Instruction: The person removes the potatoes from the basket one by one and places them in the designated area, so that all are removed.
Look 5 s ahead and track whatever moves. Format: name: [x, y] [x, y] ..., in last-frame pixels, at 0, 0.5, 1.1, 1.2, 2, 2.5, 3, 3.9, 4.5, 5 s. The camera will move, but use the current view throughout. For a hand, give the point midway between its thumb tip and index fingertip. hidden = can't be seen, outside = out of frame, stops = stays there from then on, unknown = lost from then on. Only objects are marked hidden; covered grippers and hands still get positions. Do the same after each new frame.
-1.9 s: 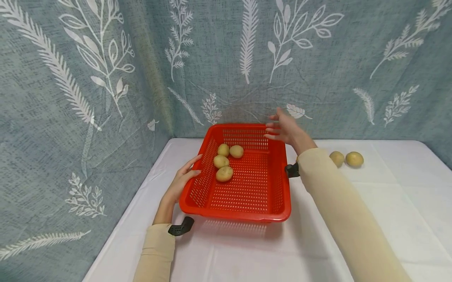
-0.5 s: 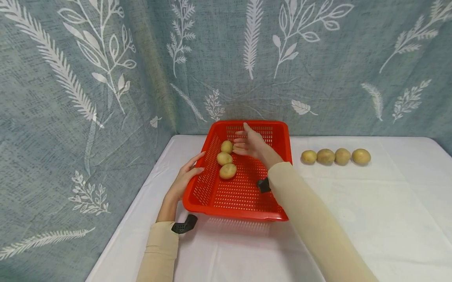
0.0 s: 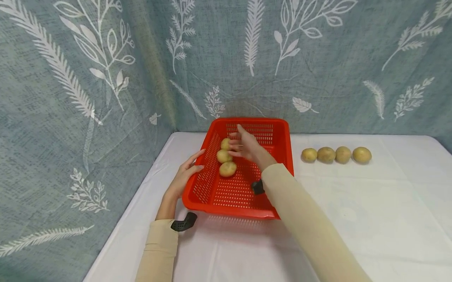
yellow potato: [227, 169] [227, 169] [227, 169] [227, 169] [229, 171] [228, 171] [228, 172] [230, 169] [231, 161] [231, 150]
right hand: [225, 130] [227, 136] [223, 156] [222, 158] [218, 165] [217, 168] [216, 169] [218, 166] [219, 158] [219, 148]

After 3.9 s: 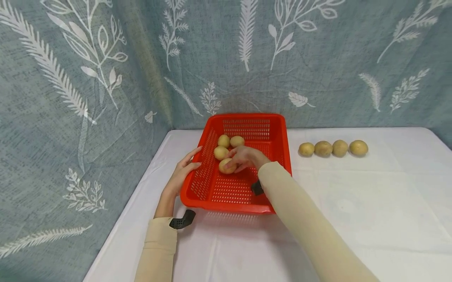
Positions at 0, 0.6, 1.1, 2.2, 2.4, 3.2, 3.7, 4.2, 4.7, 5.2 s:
yellow potato: [227, 166] [228, 158] [228, 147] [259, 123] [265, 121] [295, 124] [311, 137] [313, 148] [309, 159] [306, 163]
right hand: [215, 163] [215, 155] [216, 145] [246, 121] [252, 118] [283, 120] [298, 133] [300, 144] [295, 155] [291, 158]

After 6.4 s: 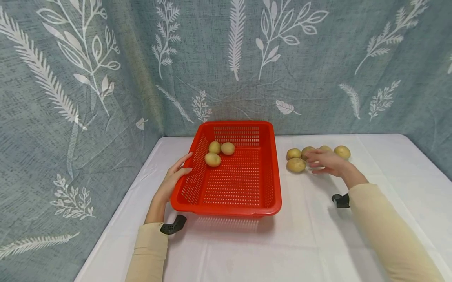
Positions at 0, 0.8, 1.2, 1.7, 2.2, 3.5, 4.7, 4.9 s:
right hand: [295, 153] [302, 142] [299, 135] [301, 132] [302, 124] [266, 109] [230, 122] [225, 125]

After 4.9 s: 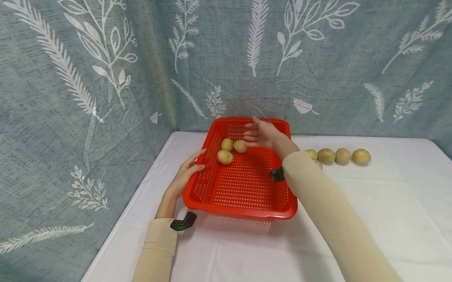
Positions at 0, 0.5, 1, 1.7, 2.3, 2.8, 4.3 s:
right hand: [240, 123] [233, 130] [229, 134] [224, 140] [219, 146] [217, 154] [219, 148]

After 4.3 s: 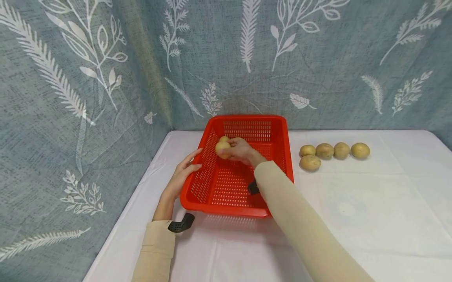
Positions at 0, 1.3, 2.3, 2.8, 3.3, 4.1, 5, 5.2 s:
yellow potato: [224, 150] [233, 127] [269, 116] [294, 117] [316, 124] [333, 145] [333, 162] [331, 163]
right hand: [215, 147] [223, 123] [257, 112] [280, 112] [302, 120] [320, 140] [321, 155] [319, 157]

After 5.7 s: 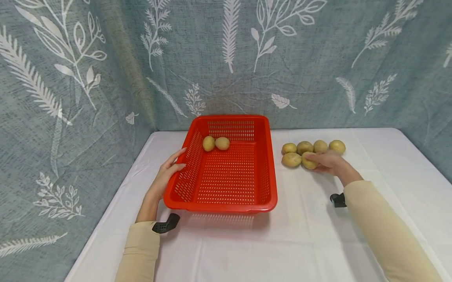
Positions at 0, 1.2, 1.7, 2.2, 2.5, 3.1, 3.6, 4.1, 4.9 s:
right hand: [298, 155] [301, 154] [314, 139] [317, 125] [306, 118] [274, 104] [250, 105] [235, 110] [221, 118]

